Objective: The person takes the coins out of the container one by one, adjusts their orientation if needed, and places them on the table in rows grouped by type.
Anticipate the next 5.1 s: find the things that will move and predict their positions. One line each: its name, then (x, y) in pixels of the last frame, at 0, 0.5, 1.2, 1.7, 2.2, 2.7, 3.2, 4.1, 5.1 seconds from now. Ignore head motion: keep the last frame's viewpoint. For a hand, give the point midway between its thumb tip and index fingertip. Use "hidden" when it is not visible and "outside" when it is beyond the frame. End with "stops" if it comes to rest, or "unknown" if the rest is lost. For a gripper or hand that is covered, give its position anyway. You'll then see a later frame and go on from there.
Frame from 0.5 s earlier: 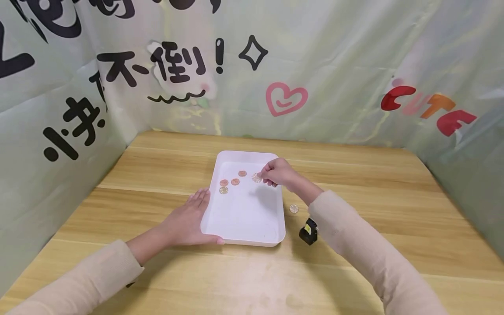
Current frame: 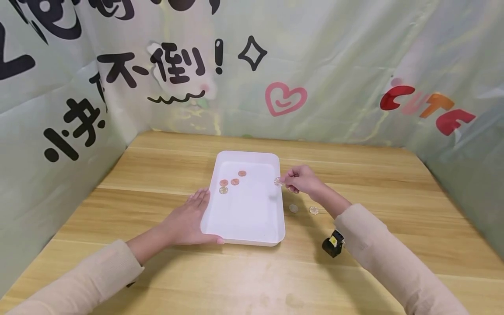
pale gold coin: (278, 182) (298, 188) (323, 195) (346, 208) (356, 215) stops
right hand: (288, 183) (307, 189) (331, 197) (353, 210) (365, 218) (368, 218) (350, 193) (302, 180) (244, 152)

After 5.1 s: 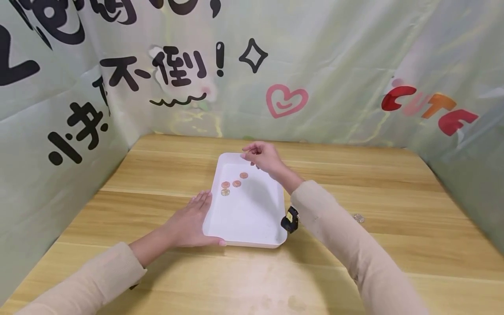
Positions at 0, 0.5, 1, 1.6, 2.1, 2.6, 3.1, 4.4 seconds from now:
copper coin: (236, 184) (236, 184) (236, 183) (237, 183) (236, 177) (243, 172) (263, 170) (320, 187)
right hand: (245, 154) (237, 167) (238, 181) (241, 184) (242, 177) (248, 171) (268, 171) (327, 189)

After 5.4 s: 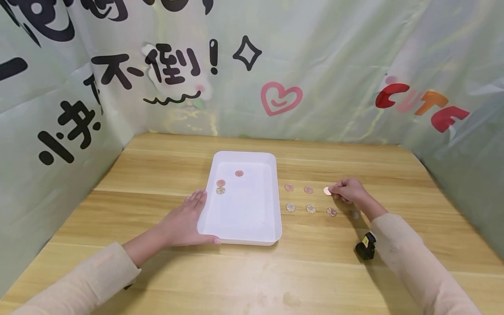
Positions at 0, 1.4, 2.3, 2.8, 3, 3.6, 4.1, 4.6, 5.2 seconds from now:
right hand: (337, 192) (315, 177) (261, 157) (228, 168) (225, 180) (226, 191) (224, 192) (225, 191) (230, 182)

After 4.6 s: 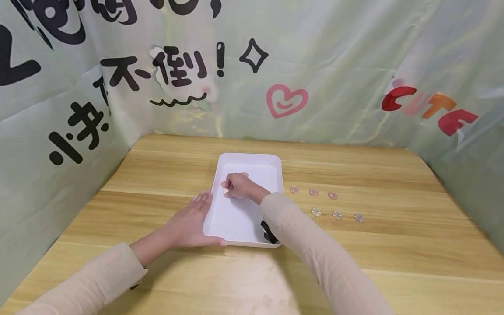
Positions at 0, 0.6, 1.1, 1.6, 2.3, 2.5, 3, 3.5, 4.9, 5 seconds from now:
pale gold coin: (228, 192) (227, 183) (240, 179) (260, 179) (291, 184) (302, 187) (332, 195) (356, 205) (381, 219) (381, 220)
right hand: (230, 193) (235, 184) (246, 179) (266, 179) (299, 186) (310, 188) (340, 197) (364, 208) (390, 216) (387, 209)

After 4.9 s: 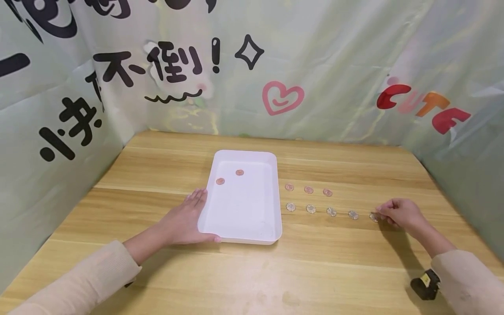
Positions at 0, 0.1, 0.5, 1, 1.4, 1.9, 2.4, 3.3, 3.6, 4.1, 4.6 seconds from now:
copper coin: (220, 181) (220, 181) (220, 181) (220, 181) (220, 181) (220, 181) (220, 181) (220, 182) (221, 182) (219, 172) (235, 167)
right hand: (384, 213) (381, 206) (358, 190) (325, 181) (298, 170) (256, 158) (228, 162) (222, 181) (225, 182) (224, 172) (241, 168)

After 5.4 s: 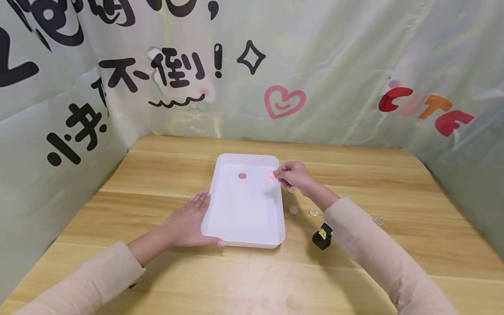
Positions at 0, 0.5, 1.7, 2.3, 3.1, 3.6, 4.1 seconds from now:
copper coin: (273, 175) (294, 180) (347, 194) (351, 197) (350, 197) (350, 197) hidden
right hand: (279, 176) (302, 180) (354, 195) (359, 199) (357, 185) (333, 173) (302, 164)

